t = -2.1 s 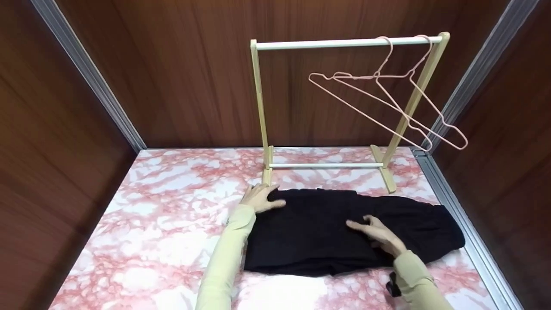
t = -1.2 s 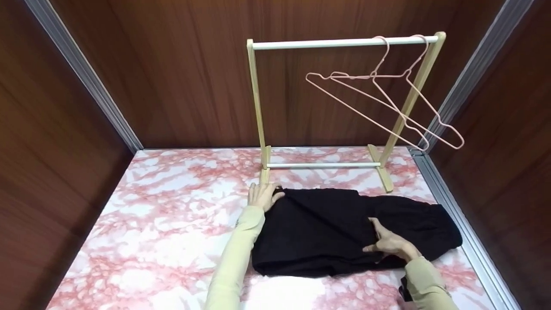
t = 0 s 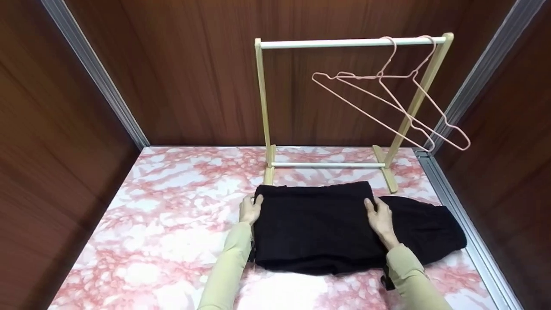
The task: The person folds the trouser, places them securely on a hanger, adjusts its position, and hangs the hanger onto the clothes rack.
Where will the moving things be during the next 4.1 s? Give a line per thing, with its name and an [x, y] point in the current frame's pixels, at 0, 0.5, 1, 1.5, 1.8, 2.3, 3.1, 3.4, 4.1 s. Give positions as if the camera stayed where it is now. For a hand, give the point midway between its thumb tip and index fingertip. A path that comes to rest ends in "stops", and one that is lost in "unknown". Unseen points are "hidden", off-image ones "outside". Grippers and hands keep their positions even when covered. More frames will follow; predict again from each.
black trousers: [334, 229] [334, 229] [333, 231] [332, 229] [317, 236] [313, 237] [315, 236] [315, 236] [324, 235]
left hand: [265, 194] [273, 210] [272, 232] [268, 219] [251, 223] [248, 200] [270, 196] [273, 196] [275, 201]
right hand: [371, 198] [368, 213] [370, 226] [365, 218] [351, 224] [334, 210] [339, 198] [339, 194] [373, 185]

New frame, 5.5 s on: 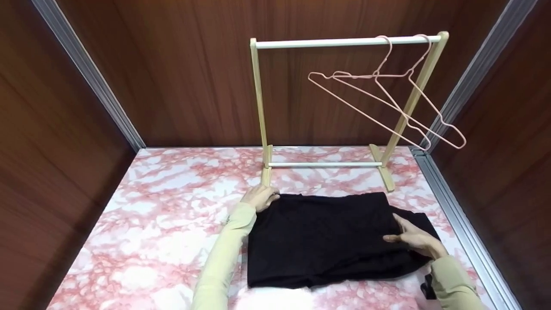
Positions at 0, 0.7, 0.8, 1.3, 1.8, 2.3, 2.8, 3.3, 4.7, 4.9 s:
left hand: [282, 194] [285, 197] [285, 198] [280, 202] [276, 201] [281, 195] [276, 195] [269, 192] [266, 188] [267, 187]
right hand: [391, 223] [380, 216] [382, 213] [390, 212] [395, 208] [411, 204] [396, 212] [390, 205] [386, 223] [389, 219]

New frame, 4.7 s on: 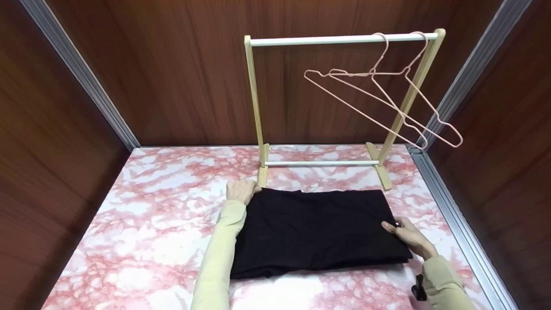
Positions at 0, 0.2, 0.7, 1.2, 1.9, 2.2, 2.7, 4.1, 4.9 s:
left hand: [262, 188] [263, 187] [257, 188] [258, 184] [293, 205] [290, 201] [294, 204] [275, 219] [265, 204]
right hand: [383, 222] [385, 218] [391, 230] [391, 221] [345, 207] [345, 208] unknown

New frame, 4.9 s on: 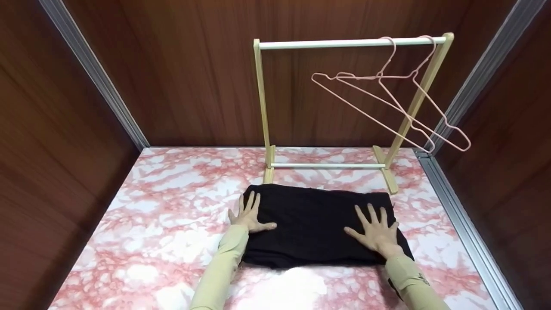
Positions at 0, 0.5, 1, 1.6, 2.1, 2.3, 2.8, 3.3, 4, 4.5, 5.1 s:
left hand: [271, 205] [251, 201] [250, 207] [260, 214] [257, 234] [257, 234] [260, 217] [287, 210] [289, 200] [284, 194] [256, 200]

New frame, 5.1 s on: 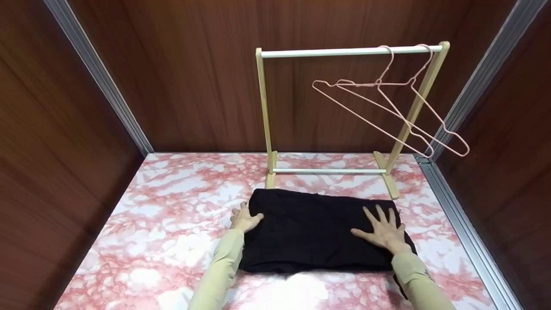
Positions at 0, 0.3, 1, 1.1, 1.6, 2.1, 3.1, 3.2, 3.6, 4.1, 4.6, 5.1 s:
left hand: [258, 205] [257, 214] [256, 220] stops

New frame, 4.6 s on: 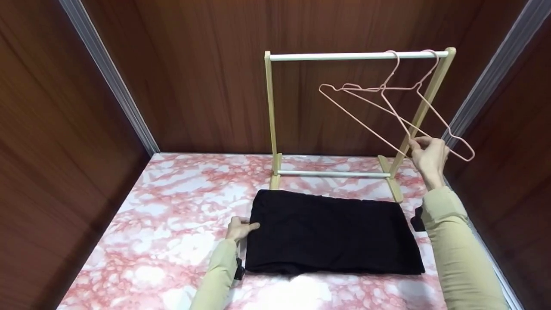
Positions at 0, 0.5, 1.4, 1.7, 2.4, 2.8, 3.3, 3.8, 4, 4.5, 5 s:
pink wire hanger: [379, 109] [383, 102] [364, 159] [352, 175] [336, 208] [334, 210] [333, 210] [331, 215] [330, 215] [323, 217] [306, 222]
right hand: [414, 137] [416, 136] [393, 192] [378, 211] [351, 234] [346, 235] [343, 232] [340, 231] [339, 231] [331, 234] [313, 237]

